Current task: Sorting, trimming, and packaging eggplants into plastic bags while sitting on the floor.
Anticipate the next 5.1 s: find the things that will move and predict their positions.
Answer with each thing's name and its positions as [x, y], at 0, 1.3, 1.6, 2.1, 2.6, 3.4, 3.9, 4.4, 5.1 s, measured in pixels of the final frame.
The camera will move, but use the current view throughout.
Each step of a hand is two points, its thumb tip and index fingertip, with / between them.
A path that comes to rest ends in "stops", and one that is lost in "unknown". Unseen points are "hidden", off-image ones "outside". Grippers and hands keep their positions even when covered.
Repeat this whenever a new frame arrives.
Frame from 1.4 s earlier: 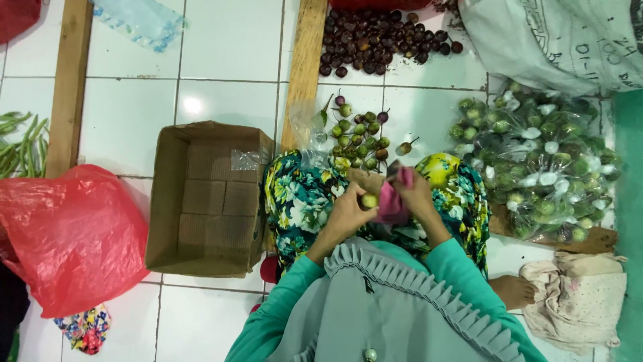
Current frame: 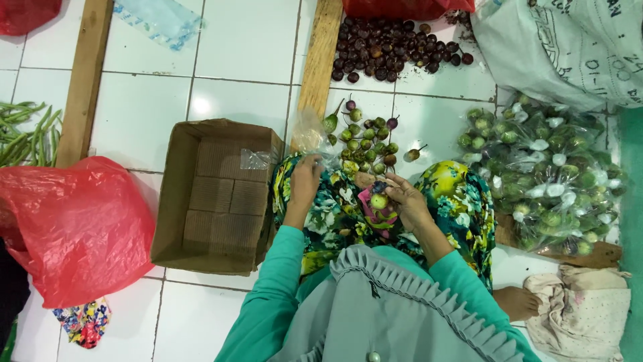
pink patterned cloth: [377, 208] [377, 208] [377, 208] [377, 208] [377, 208] [377, 208] [377, 208] [377, 208] [386, 198]
clear plastic bag: [309, 141] [357, 170] [352, 170] [355, 168] [362, 164] [359, 161] [344, 146] [326, 132] [310, 97]
round pale green eggplant: [379, 201] [409, 215] [397, 204] [396, 200] [394, 196] hidden hidden hidden [307, 126]
left hand: [321, 168]/[318, 159] [302, 174]/[312, 167] [300, 175]/[307, 170] [386, 182]/[375, 178] [371, 171]/[366, 172] [380, 172]/[378, 175] [338, 133]/[337, 137] [310, 127]/[309, 131] [329, 164]/[328, 160]
right hand: [388, 189]/[386, 176] [407, 193]/[395, 173] [403, 184]/[398, 179] [381, 193]/[381, 189] [413, 182]/[411, 174] [394, 162]/[398, 148] [368, 148]/[361, 121] [374, 144]/[371, 126] [393, 195]/[387, 185]

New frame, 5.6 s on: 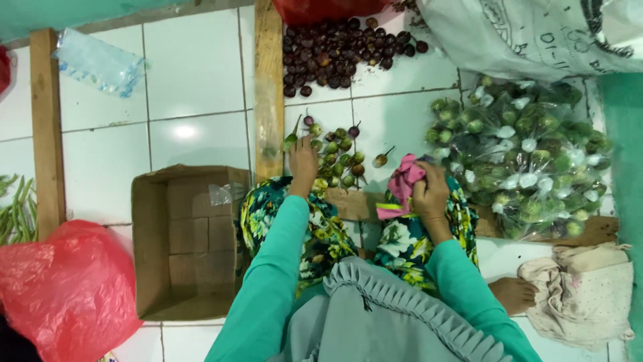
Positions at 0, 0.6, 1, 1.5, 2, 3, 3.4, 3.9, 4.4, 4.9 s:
pink patterned cloth: [405, 184] [401, 174] [404, 179] [375, 195] [359, 215] [357, 207] [359, 219] [374, 225] [361, 229] [379, 221]
round green eggplant with stem: [315, 130] [311, 131] [342, 149] [354, 191] [360, 204] [328, 207] [334, 226] [343, 210] [348, 218] [354, 208]
left hand: [316, 145]/[311, 134] [314, 133]/[310, 126] [346, 153]/[336, 145] [359, 202]/[354, 183] [363, 216]/[360, 193] [326, 209]/[327, 196] [330, 231]/[335, 212] [340, 220]/[343, 200] [343, 216]/[350, 208] [357, 219]/[351, 197]
right hand: [424, 178]/[420, 162] [396, 169]/[405, 151] [404, 169]/[409, 155] [391, 180]/[389, 174] [370, 184]/[372, 175] [385, 205]/[390, 181] [378, 221]/[373, 218] [376, 225]/[371, 199] [375, 204]/[369, 193] [389, 195]/[383, 186]

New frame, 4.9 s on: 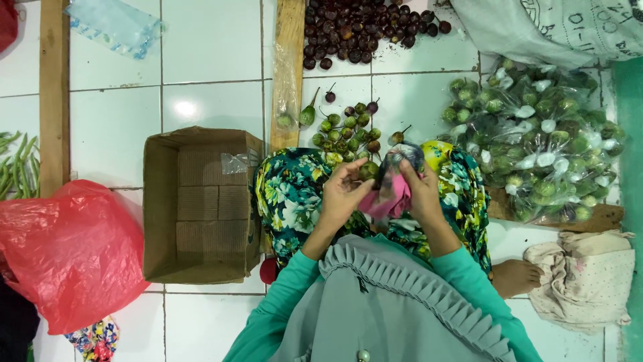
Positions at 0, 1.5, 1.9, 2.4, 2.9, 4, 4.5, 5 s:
pink patterned cloth: [393, 185] [385, 190] [399, 180] [387, 193] [378, 187] [375, 186] [372, 187] [377, 189]
round green eggplant with stem: [369, 172] [366, 185] [364, 179] [372, 183] [364, 184] [359, 185] stops
left hand: [371, 183]/[365, 161] [375, 194]/[365, 174] [373, 188]/[363, 166] [381, 192]/[372, 169] [372, 193]/[361, 176] [373, 191]/[362, 178] [373, 194]/[362, 183] [367, 191]/[368, 176]
right hand: [404, 160]/[398, 153] [378, 175]/[376, 175] [410, 159]/[405, 159] [389, 158]/[388, 173] [370, 174]/[372, 180] [375, 173]/[375, 171] [369, 179]/[373, 173] [368, 185]/[381, 175]

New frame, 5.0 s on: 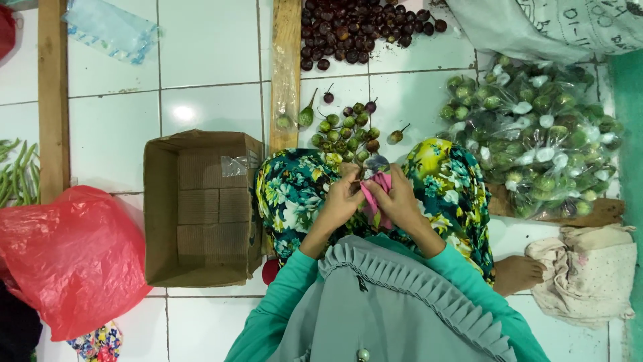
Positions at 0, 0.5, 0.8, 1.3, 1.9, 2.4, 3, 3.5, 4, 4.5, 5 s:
pink patterned cloth: [376, 188] [380, 185] [370, 191] [374, 184] [371, 182] [375, 184] [373, 184] [362, 197] [363, 189] [374, 184] [397, 201]
round green eggplant with stem: [357, 186] [359, 177] [354, 179] [356, 176] [355, 177] [357, 176] [354, 177] [359, 172] [366, 169] [360, 175] [374, 179]
left hand: [366, 190]/[367, 175] [363, 187]/[358, 172] [355, 185]/[354, 170] [360, 183]/[357, 167] [360, 184]/[360, 165] [362, 187]/[360, 164] [367, 186]/[359, 165] [364, 183]/[346, 151] [368, 183]/[359, 154] [371, 185]/[351, 151] [375, 191]/[374, 168]
right hand: [367, 184]/[380, 174] [381, 178]/[388, 170] [368, 196]/[368, 177] [377, 194]/[371, 176] [378, 193]/[377, 176] [385, 194]/[377, 175] [380, 195]/[377, 177] [374, 217]/[368, 195] [373, 204]/[372, 181] [386, 199]/[385, 178] [427, 172]/[400, 172]

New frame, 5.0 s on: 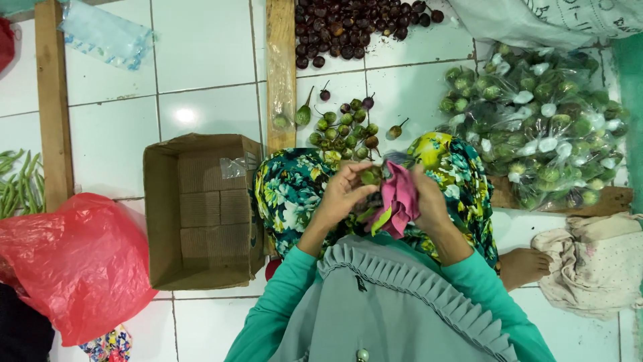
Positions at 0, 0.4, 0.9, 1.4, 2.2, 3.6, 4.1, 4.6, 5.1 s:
pink patterned cloth: [395, 198] [392, 204] [402, 187] [383, 184] [360, 178] [376, 179] [361, 184] [367, 178] [361, 181]
round green eggplant with stem: [371, 177] [378, 182] [373, 178] [355, 166] [359, 165] [360, 173] [355, 166] stops
left hand: [373, 189]/[371, 166] [378, 191]/[378, 175] [368, 181]/[372, 164] [345, 166]/[351, 163] [347, 169]/[355, 172] [360, 180]/[350, 161] [350, 171]/[350, 159] [344, 173]/[345, 161] [351, 180]/[350, 160]
right hand: [424, 168]/[397, 169] [391, 172]/[388, 172] [411, 171]/[410, 163] [390, 192]/[389, 179] [377, 188]/[369, 176] [382, 180]/[378, 170] [372, 192]/[369, 182] [374, 183]/[370, 169] [373, 187]/[367, 175]

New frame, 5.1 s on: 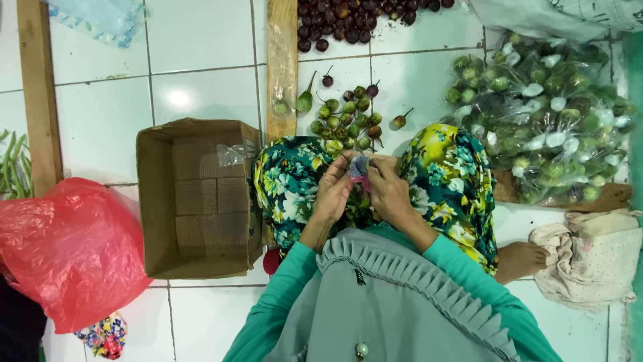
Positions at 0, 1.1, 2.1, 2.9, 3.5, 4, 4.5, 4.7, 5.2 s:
pink patterned cloth: [360, 173] [373, 187] stops
clear plastic bag: [281, 74] [281, 74] [274, 59] [319, 119] [305, 153] [294, 143] [268, 96] [223, 42] [245, 17]
round green eggplant with stem: [354, 158] [363, 152] [366, 145] [370, 102] [344, 139] hidden hidden hidden hidden
left hand: [351, 173]/[350, 153] [358, 150]/[355, 146] [277, 86]/[272, 92] [317, 136]/[320, 137] [327, 151]/[330, 150] [328, 163]/[312, 133] [294, 133]/[286, 108] [294, 121]/[289, 105] [305, 119]/[289, 101]
right hand: [374, 182]/[367, 169] [369, 158]/[371, 143] [363, 149]/[362, 136] [363, 118]/[369, 98] [340, 153]/[334, 143] [309, 135]/[302, 127] [278, 91]/[275, 85] [271, 76]/[272, 70] [291, 44]/[296, 39]

